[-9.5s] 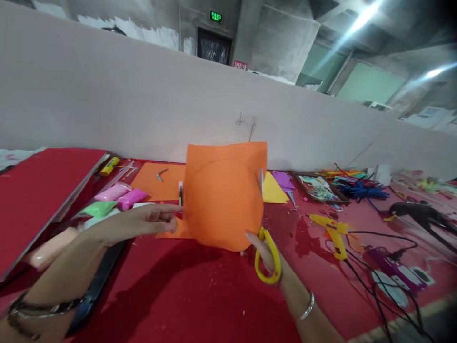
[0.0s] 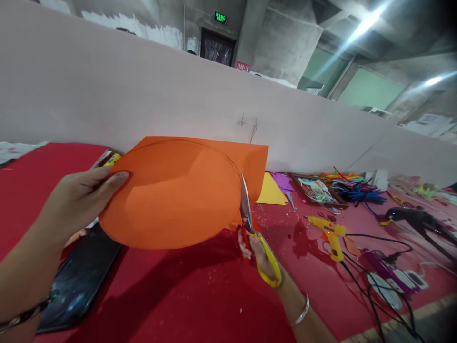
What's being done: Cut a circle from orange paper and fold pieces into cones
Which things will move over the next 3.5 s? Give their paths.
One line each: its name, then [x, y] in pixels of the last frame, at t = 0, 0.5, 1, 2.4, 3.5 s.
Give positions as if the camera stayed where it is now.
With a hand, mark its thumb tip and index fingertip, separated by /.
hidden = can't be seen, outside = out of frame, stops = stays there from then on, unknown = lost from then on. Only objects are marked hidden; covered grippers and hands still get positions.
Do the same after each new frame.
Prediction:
orange paper sheet with drawn circle: [184, 191] [178, 191] [199, 206] [223, 190] [204, 172]
scissors with yellow and red handles: [257, 240] [256, 241] hidden [254, 253] [261, 235]
left hand: [125, 178]/[130, 180] [120, 177]/[127, 174] [147, 190]/[155, 183] [209, 218]/[207, 228] [192, 209]/[178, 224]

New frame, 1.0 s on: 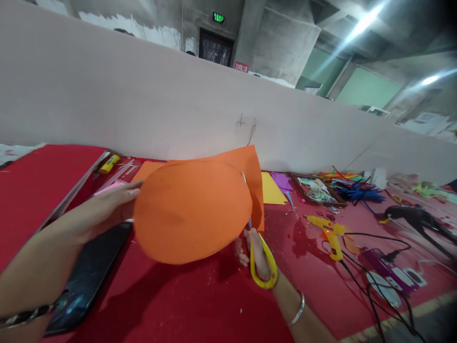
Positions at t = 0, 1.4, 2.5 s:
orange paper sheet with drawn circle: [199, 207] [222, 190] [203, 173]
scissors with yellow and red handles: hidden [253, 253] [260, 236]
left hand: [146, 192]/[154, 184] [209, 219]/[206, 228] [191, 210]/[177, 225]

